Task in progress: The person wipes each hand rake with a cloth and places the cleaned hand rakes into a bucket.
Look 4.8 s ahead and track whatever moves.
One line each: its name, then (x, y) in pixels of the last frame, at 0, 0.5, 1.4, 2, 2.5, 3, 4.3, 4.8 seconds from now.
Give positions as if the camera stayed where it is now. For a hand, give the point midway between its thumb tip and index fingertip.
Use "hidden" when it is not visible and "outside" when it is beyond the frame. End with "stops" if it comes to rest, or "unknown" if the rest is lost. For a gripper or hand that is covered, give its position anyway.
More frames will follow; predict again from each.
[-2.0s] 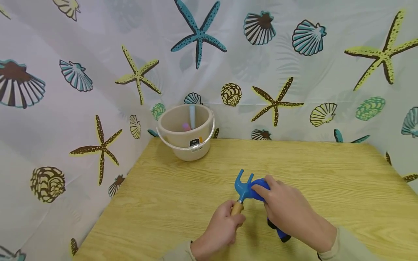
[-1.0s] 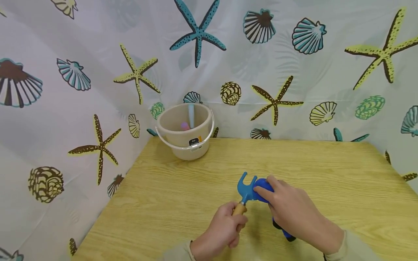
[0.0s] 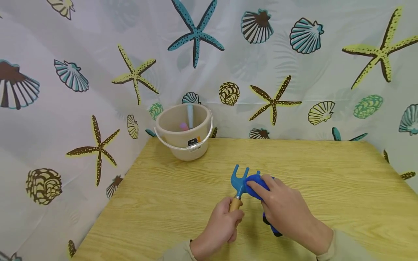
blue hand rake with wooden handle: (238, 195) (246, 203) (250, 206) (250, 204) (246, 209) (242, 202) (237, 190) (236, 189)
blue and black cloth: (265, 202) (278, 191) (282, 187) (272, 193) (269, 205) (264, 200) (261, 188) (260, 188)
left hand: (244, 204) (247, 214) (251, 217) (251, 215) (247, 216) (244, 209) (244, 199) (243, 199)
right hand: (255, 188) (258, 173) (260, 169) (255, 175) (253, 199) (250, 196) (250, 174) (250, 175)

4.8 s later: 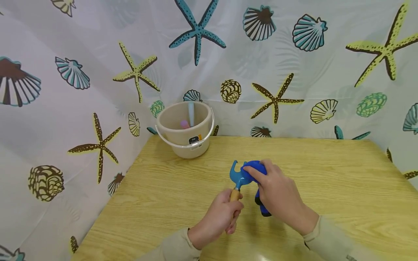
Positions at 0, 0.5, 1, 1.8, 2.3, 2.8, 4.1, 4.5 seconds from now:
blue hand rake with wooden handle: (237, 188) (244, 203) (251, 205) (238, 192) (238, 189) (241, 195) (242, 201) (225, 183)
blue and black cloth: (261, 186) (263, 198) (275, 194) (280, 185) (285, 185) (270, 196) (265, 203) (276, 202)
left hand: (243, 198) (248, 210) (251, 216) (241, 199) (241, 196) (246, 202) (245, 206) (228, 189)
right hand: (251, 174) (248, 195) (254, 174) (263, 160) (270, 160) (254, 175) (252, 188) (262, 185)

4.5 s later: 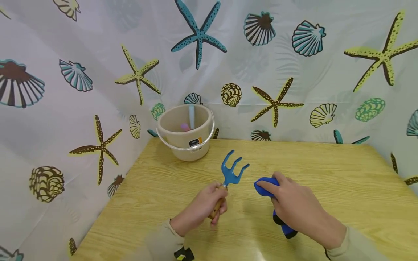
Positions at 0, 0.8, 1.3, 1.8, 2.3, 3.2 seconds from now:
blue hand rake with wooden handle: (225, 186) (170, 115) (172, 110) (181, 124) hidden hidden
blue and black cloth: (276, 205) (279, 203) (279, 203) (283, 207) (283, 207) (278, 190)
left hand: (228, 191) (175, 120) (171, 112) (182, 120) (191, 130) (196, 131)
right hand: (262, 188) (265, 185) (266, 185) (269, 189) (269, 189) (265, 171)

